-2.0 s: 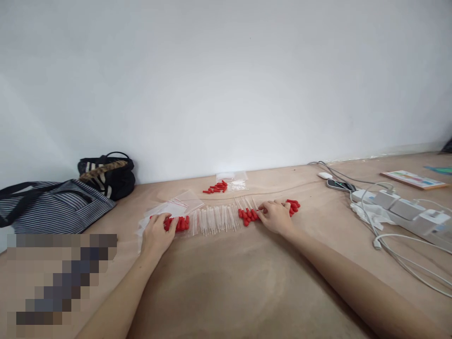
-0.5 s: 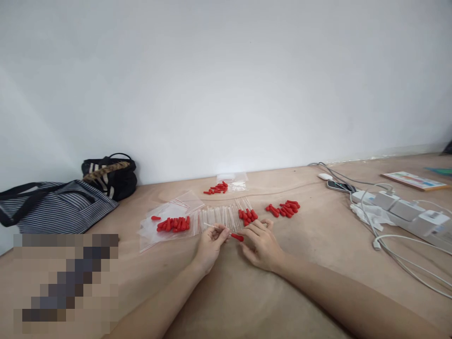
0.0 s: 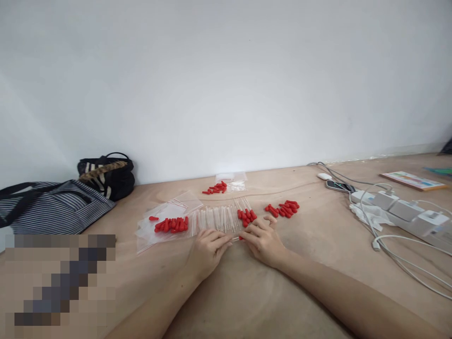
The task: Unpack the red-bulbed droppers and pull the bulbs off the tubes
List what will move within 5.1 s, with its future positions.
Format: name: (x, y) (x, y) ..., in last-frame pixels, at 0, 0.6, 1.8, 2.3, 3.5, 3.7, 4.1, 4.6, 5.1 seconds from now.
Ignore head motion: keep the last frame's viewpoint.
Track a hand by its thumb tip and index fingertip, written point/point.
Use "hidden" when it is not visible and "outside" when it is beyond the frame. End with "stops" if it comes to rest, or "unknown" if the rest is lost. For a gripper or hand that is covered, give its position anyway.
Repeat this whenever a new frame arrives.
clear dropper tube: (232, 240) (232, 245) (201, 214) hidden hidden hidden hidden hidden hidden
red dropper bulb: hidden hidden hidden (254, 218) (241, 246) (258, 233) hidden hidden hidden
clear dropper tube: hidden hidden hidden hidden (232, 247) (216, 238) (204, 219) (196, 215) hidden
left hand: (229, 242)/(232, 240) (226, 243)/(227, 250) (201, 216)/(203, 216) (221, 242)/(220, 248) (229, 245)/(227, 252) (215, 240)/(216, 248) (204, 228)/(209, 222) (196, 219)/(200, 217) (198, 221)/(199, 216)
right hand: (246, 235)/(240, 236) (249, 240)/(245, 245) (265, 210)/(266, 212) (255, 215)/(257, 220) (244, 247)/(243, 251) (257, 235)/(255, 240) (266, 211)/(272, 211) (266, 212)/(268, 212) (261, 218)/(262, 218)

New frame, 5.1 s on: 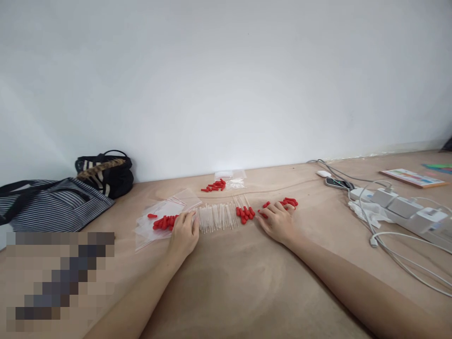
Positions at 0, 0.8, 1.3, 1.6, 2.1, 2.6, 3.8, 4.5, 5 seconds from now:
red dropper bulb: hidden (244, 214) (239, 222) (233, 243) (236, 242) (235, 244) hidden hidden hidden
clear dropper tube: hidden hidden (230, 216) (220, 241) (227, 241) (227, 244) (193, 216) hidden hidden
left hand: (196, 219)/(197, 213) (215, 241)/(218, 243) (214, 237)/(219, 225) (221, 241)/(226, 239) (226, 241)/(227, 243) (220, 241)/(223, 250) (194, 221)/(196, 215) (194, 216)/(193, 218) (217, 239)/(217, 244)
right hand: (259, 216)/(260, 215) (249, 213)/(246, 213) (249, 224)/(242, 223) (243, 243)/(235, 243) (234, 243)/(231, 236) (237, 244)/(235, 245) (265, 206)/(268, 209) (252, 215)/(253, 214) (256, 215)/(251, 215)

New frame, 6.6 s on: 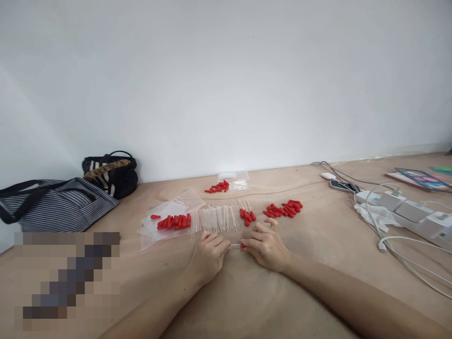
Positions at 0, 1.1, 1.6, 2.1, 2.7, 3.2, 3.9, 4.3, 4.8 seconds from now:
clear dropper tube: (234, 246) (198, 213) hidden hidden hidden hidden hidden hidden hidden
red dropper bulb: hidden (247, 223) (247, 223) (240, 231) (230, 243) (233, 245) (199, 220) (193, 221) hidden
clear dropper tube: hidden hidden hidden hidden (241, 243) (241, 244) (262, 208) (263, 206) hidden
left hand: (229, 244)/(228, 251) (197, 218)/(198, 219) (233, 212)/(231, 213) (246, 209)/(242, 214) (232, 245)/(234, 247) (230, 244)/(229, 256) (200, 223)/(201, 218) (198, 221)/(196, 219) (221, 221)/(222, 223)
right hand: (243, 245)/(243, 245) (266, 209)/(266, 211) (259, 214)/(261, 218) (261, 212)/(265, 214) (242, 241)/(239, 240) (244, 243)/(246, 247) (268, 212)/(263, 210) (269, 210)/(264, 208) (267, 212)/(264, 212)

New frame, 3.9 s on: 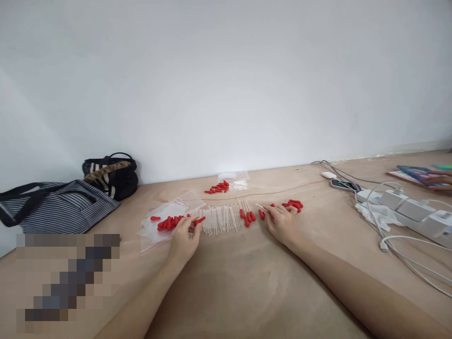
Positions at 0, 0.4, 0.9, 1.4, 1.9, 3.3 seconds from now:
left hand: (200, 224)/(201, 218) (198, 221)/(196, 220) (222, 222)/(222, 224) (209, 224)/(208, 225) (195, 223)/(190, 226) (173, 220)/(169, 221)
right hand: (268, 213)/(263, 210) (269, 211)/(264, 208) (267, 212)/(265, 212) (246, 212)/(246, 217) (237, 215)/(239, 219) (245, 212)/(248, 217)

